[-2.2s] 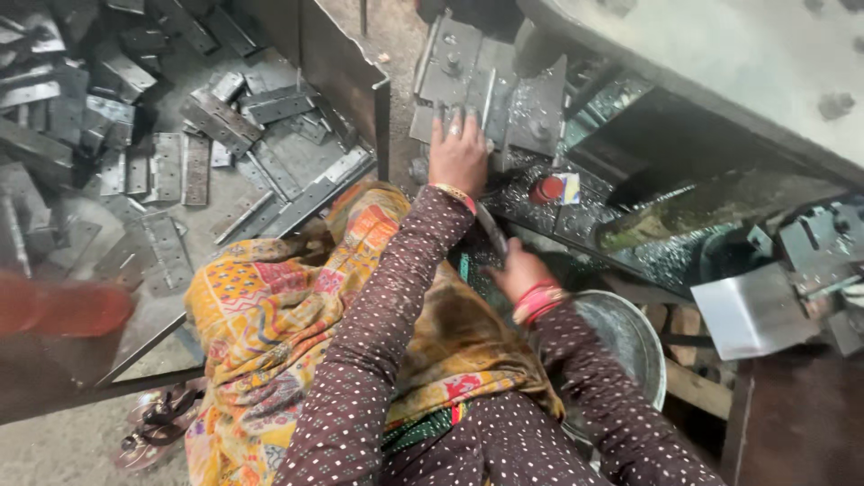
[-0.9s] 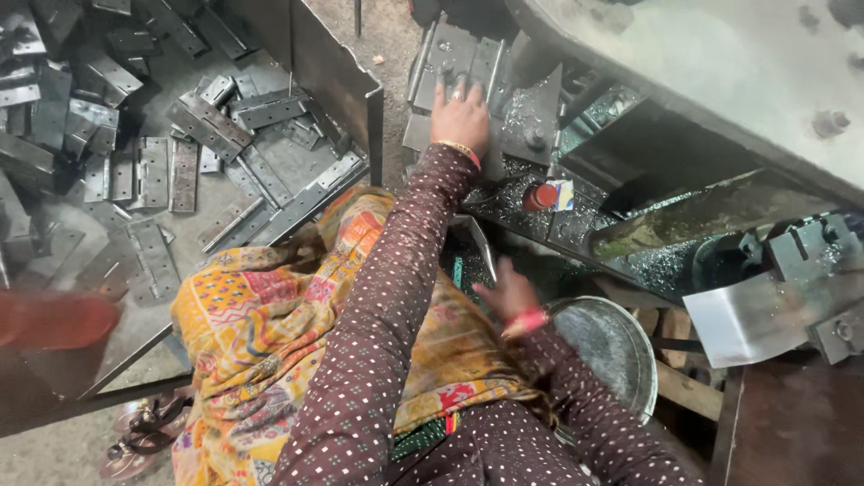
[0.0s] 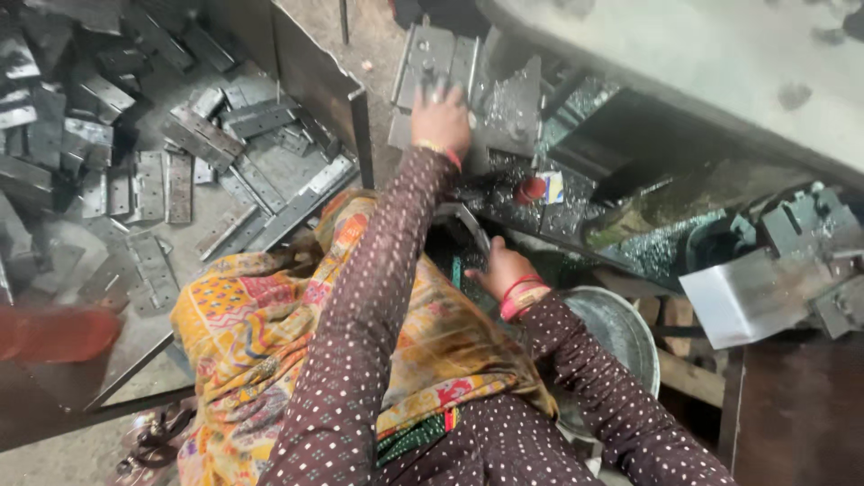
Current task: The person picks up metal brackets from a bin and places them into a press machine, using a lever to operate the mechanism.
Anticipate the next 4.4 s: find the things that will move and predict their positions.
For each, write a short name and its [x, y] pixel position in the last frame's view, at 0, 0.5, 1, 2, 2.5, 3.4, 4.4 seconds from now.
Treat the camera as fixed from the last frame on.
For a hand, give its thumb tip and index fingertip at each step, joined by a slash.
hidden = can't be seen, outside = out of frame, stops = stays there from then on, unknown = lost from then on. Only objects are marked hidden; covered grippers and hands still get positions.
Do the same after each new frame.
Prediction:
gray steel hinge bracket: [470, 74] [475, 75] [477, 74] [473, 69] [474, 156] [459, 138] [465, 126]
left hand: [466, 115]/[463, 110] [468, 120]/[464, 114] [471, 115]/[467, 111] [469, 113]/[464, 114] [464, 192]/[466, 173] [470, 169]/[444, 142] [457, 157]/[454, 135]
right hand: [471, 274]/[499, 251] [474, 265]/[507, 242] [476, 273]/[504, 251] [473, 280]/[500, 255] [475, 253]/[508, 237] [468, 254]/[502, 237] [468, 281]/[493, 261]

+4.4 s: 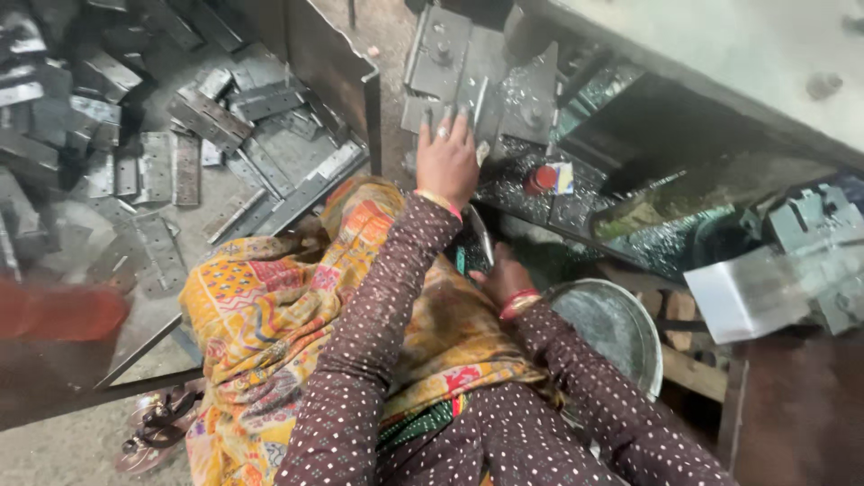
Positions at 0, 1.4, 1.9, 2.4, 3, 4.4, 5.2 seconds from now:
curved metal press lever: [482, 236] [490, 219] [475, 198] [476, 201] [476, 193] [483, 207] [477, 222]
gray steel hinge bracket: [478, 112] [490, 56] [481, 43] [481, 43] [481, 43] [481, 43] hidden
brownish steel hinge bracket: [209, 119] [209, 119] [209, 119] [202, 101] [255, 67] [469, 110] [479, 78]
left hand: [469, 144]/[465, 122] [482, 95]/[478, 76] [317, 123]/[298, 106] [213, 119]/[177, 104] [281, 88]/[262, 58] [465, 142]/[455, 116] [469, 112]/[466, 95]
right hand: [474, 271]/[499, 252] [482, 256]/[510, 240] [499, 218]/[518, 191] [505, 219]/[519, 198] [494, 212]/[503, 195] [473, 243]/[505, 223] [468, 256]/[497, 238]

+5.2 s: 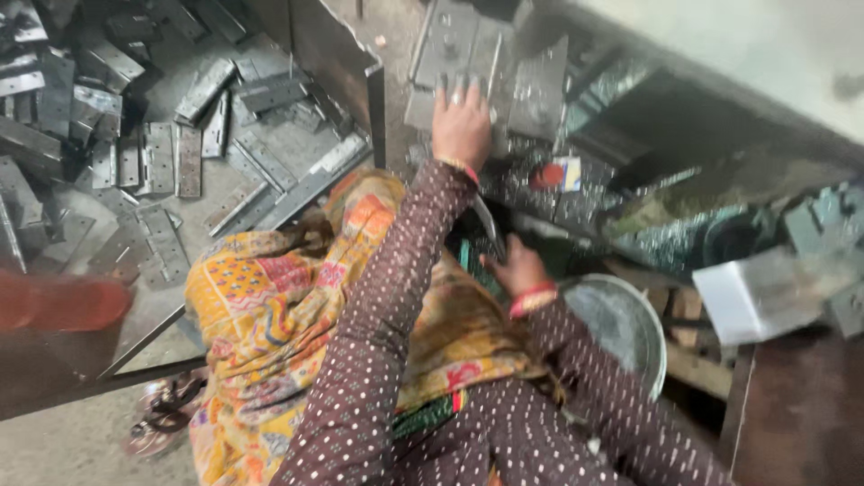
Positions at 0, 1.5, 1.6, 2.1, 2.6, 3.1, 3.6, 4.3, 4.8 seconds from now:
curved metal press lever: [487, 225] [480, 236] [482, 232] [496, 208] [489, 208] [486, 215] [490, 208] [480, 231] [488, 232]
brownish steel hinge bracket: [493, 78] [490, 51] [491, 49] [490, 139] [454, 105] [480, 106] [482, 91] [487, 67] [501, 47]
left hand: [482, 114]/[479, 97] [475, 92]/[475, 82] [474, 92]/[475, 85] [475, 172]/[478, 157] [481, 132]/[478, 115] [474, 137]/[471, 111] [477, 126]/[472, 103] [487, 115]/[477, 95] [486, 93]/[485, 85]
right hand: [478, 260]/[508, 242] [472, 269]/[497, 252] [473, 268]/[498, 253] [508, 219]/[538, 192] [501, 224]/[529, 195] [491, 242]/[514, 215] [484, 247]/[512, 226] [473, 270]/[502, 250] [479, 267]/[506, 254]

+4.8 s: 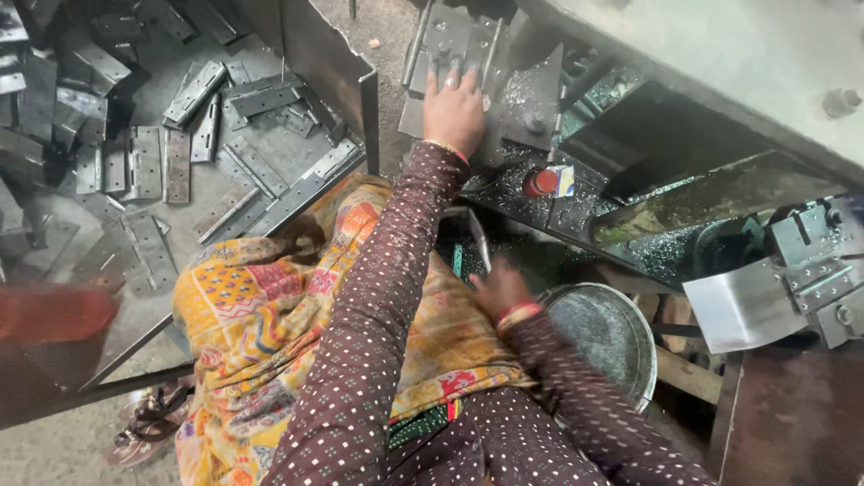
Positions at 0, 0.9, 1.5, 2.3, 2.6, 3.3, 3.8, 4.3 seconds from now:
curved metal press lever: [478, 238] [469, 217] [474, 223] [483, 227] stops
perforated steel hinge bracket: [227, 213] [193, 219] [223, 185] [474, 127] [473, 124] [477, 107] [477, 94] [479, 74]
left hand: [476, 101]/[475, 94] [216, 193]/[214, 188] [240, 194]/[233, 169] [481, 153]/[461, 123] [465, 145]/[461, 124] [471, 133]/[464, 115] [474, 129]/[470, 116] [473, 111]/[470, 104]
right hand: [469, 273]/[496, 260] [491, 244]/[510, 216] [482, 246]/[500, 219] [474, 254]/[491, 222] [474, 254]/[495, 219] [475, 263]/[504, 243] stops

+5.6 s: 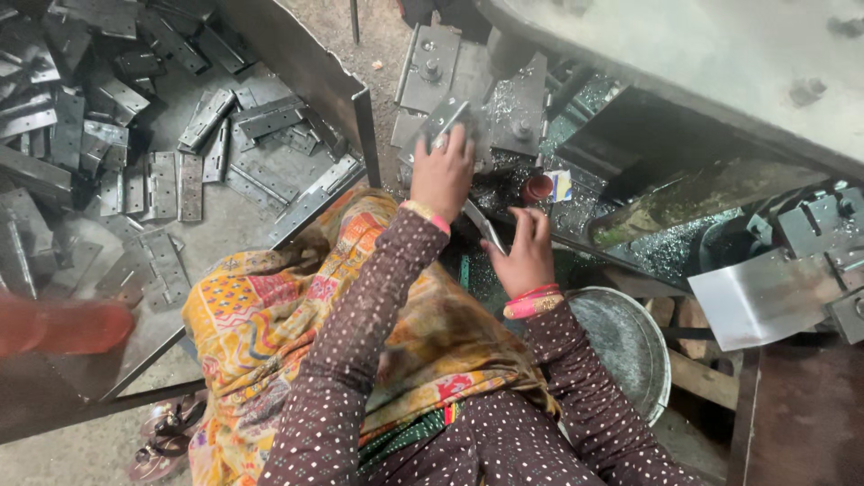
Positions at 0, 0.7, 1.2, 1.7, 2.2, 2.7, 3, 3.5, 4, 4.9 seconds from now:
curved metal press lever: [483, 227] [474, 244] [478, 247] [479, 250] [479, 246] [480, 252] [482, 236] [473, 232] [481, 232] [477, 252]
perforated steel hinge bracket: [440, 127] [466, 122] [470, 124] [472, 111] [478, 87] [469, 85] [481, 68] stops
flat gray steel hinge bracket: [159, 271] [159, 271] [159, 271] [159, 271] [159, 271] [159, 271] [159, 271] [150, 262] [226, 174] [470, 133]
left hand: [465, 153]/[464, 140] [471, 153]/[459, 130] [467, 162]/[458, 139] [467, 142]/[460, 117] [470, 127]/[467, 111] [473, 108]/[471, 100] [342, 157]/[339, 144] [156, 254]/[154, 255] [234, 196]/[214, 167] [463, 165]/[459, 140]
right hand: [484, 243]/[514, 209] [470, 277]/[494, 257] [471, 282]/[500, 260] [473, 284]/[499, 267] [471, 282]/[498, 263] [475, 283]/[499, 269] [489, 262]/[510, 237] [491, 257]/[507, 230] [484, 257]/[499, 233] [472, 292]/[496, 268]

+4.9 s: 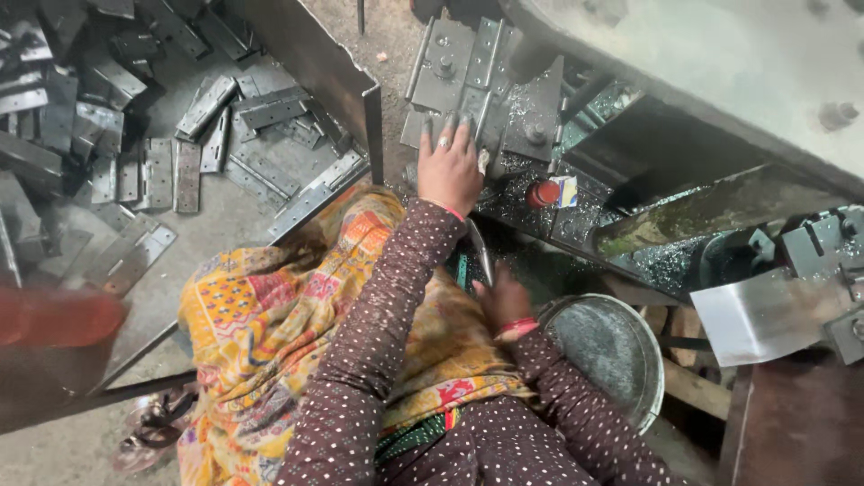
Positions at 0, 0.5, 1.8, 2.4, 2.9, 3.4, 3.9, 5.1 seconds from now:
curved metal press lever: [479, 246] [486, 238] [489, 239] [489, 226] [484, 221] [481, 250] [482, 248] [489, 237]
flat gray steel hinge bracket: [479, 124] [483, 97] [493, 76] [493, 156] [458, 128] [483, 126] [483, 103] [469, 100]
left hand: [471, 156]/[468, 131] [485, 127]/[473, 114] [481, 114]/[480, 107] [485, 171]/[487, 163] [469, 165]/[446, 135] [472, 157]/[470, 135] [478, 136]/[472, 115] [458, 127]/[452, 125]
right hand: [473, 285]/[497, 262] [481, 270]/[509, 251] [479, 267]/[505, 255] [495, 238]/[523, 209] [493, 242]/[520, 212] [471, 284]/[501, 254] [475, 278]/[502, 256] [482, 276]/[511, 257]

